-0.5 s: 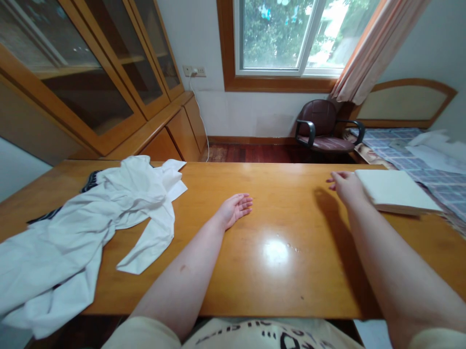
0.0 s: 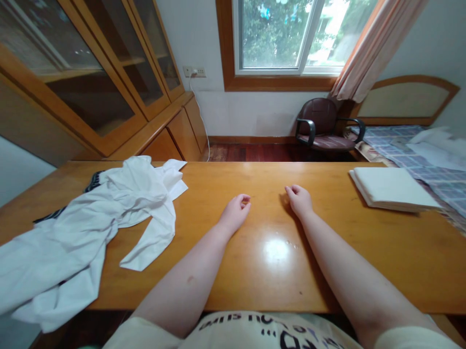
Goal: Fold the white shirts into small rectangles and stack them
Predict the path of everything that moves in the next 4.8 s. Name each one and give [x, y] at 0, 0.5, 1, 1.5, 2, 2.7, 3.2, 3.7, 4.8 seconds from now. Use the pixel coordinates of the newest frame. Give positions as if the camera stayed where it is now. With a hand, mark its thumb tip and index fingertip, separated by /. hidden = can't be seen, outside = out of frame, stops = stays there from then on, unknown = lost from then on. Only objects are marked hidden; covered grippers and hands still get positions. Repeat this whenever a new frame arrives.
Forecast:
white button-up shirt: [84, 237] [86, 234] [85, 235] [159, 242] [197, 231] [231, 221] [243, 221] [243, 219] [259, 209]
left hand: [249, 203]/[251, 199] [162, 202]/[136, 190] [129, 189]/[124, 184] [248, 246]/[257, 232] unknown
right hand: [287, 187]/[293, 197] [286, 187]/[293, 197] [286, 188]/[292, 197] [286, 187]/[292, 197] [286, 187]/[292, 197] [296, 183]/[294, 193] [292, 196]/[289, 187] [290, 201]/[288, 201] [288, 194]/[283, 193]

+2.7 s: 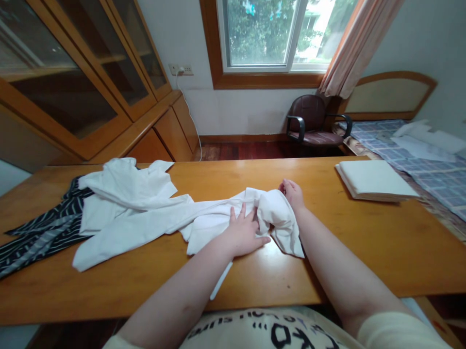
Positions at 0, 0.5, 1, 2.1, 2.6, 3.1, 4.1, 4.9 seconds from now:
white button-up shirt: [217, 221] [230, 220] [229, 218] [242, 207] [257, 204] [261, 204] [255, 237] [254, 215]
left hand: [270, 240]/[265, 224] [218, 206]/[216, 193] [202, 205]/[206, 200] [222, 200]/[223, 191] [219, 204]/[222, 204] [212, 195]/[211, 200] [223, 198]/[230, 200] [217, 191]/[215, 186]
right hand: [283, 179]/[282, 189] [277, 192]/[275, 184] [277, 198]/[276, 198] [274, 191]/[270, 190] [300, 178]/[290, 179] unknown

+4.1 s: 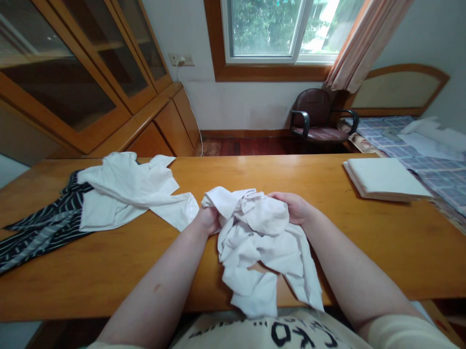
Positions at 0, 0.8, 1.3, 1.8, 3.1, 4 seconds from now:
white button-up shirt: [262, 238] [261, 214] [257, 226] [259, 226] [262, 225] [263, 230]
left hand: [227, 195]/[234, 197] [220, 188]/[218, 183] [215, 198]/[213, 182] [222, 201]/[224, 182] [219, 195]/[220, 184] [229, 204]/[230, 184]

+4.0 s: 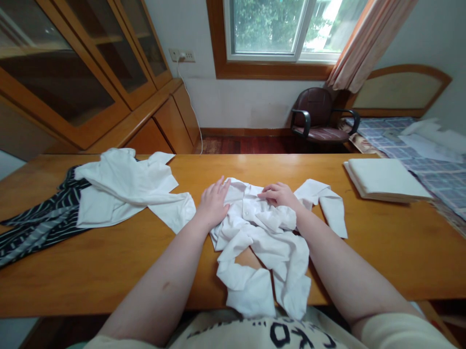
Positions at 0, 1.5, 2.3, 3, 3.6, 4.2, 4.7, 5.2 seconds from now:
white button-up shirt: [262, 229] [258, 225] [255, 209] [255, 198] [254, 196] [253, 191] stops
left hand: [228, 203]/[230, 182] [230, 217]/[230, 193] [216, 208]/[214, 211] [216, 193]/[217, 185] [220, 211]/[221, 212] [211, 196]/[208, 184] [220, 207]/[230, 205] [217, 199]/[218, 191]
right hand: [265, 198]/[258, 198] [269, 201]/[276, 207] [288, 188]/[287, 182] [271, 196]/[274, 191] [269, 197]/[271, 193] [275, 191]/[275, 183] [275, 189]/[283, 174] [279, 191]/[288, 172]

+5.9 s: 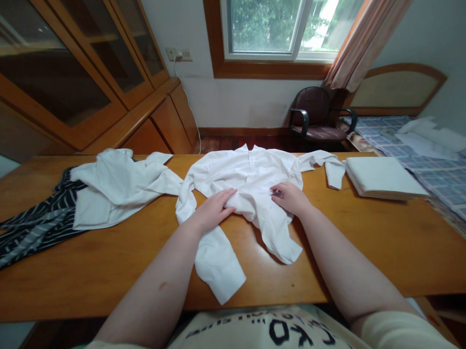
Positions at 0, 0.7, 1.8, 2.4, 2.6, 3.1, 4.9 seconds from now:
white button-up shirt: [249, 196] [249, 207] [248, 210] [248, 209] [249, 211] [252, 210] [258, 213]
left hand: [234, 207]/[237, 191] [231, 215]/[231, 223] [235, 206]/[238, 205] [223, 198]/[221, 206] [214, 200]/[208, 211] [214, 203]/[206, 192] [211, 224]/[211, 236]
right hand: [273, 196]/[270, 191] [272, 193]/[274, 183] [264, 209]/[264, 187] [264, 208]/[264, 186] [269, 210]/[265, 188] [281, 204]/[277, 185] unknown

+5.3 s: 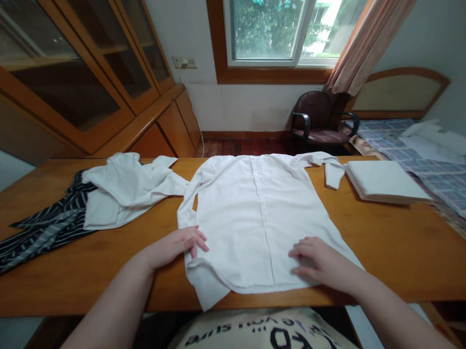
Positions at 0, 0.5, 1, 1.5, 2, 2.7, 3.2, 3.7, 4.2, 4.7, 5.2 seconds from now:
white button-up shirt: [261, 219] [261, 221] [262, 221] [262, 224] [261, 229] [255, 237] [253, 239] stops
left hand: [197, 238]/[201, 255] [250, 265]/[257, 254] [256, 294]/[272, 271] [257, 212]/[259, 197] unknown
right hand: [294, 272]/[290, 261] [285, 269]/[281, 272] [282, 278]/[278, 280] [280, 295]/[281, 290] [273, 256]/[274, 257] [266, 195]/[271, 180] [261, 204]/[268, 188] [275, 196]/[282, 192] [305, 185]/[308, 183] [327, 172]/[322, 171] [334, 176]/[331, 171]

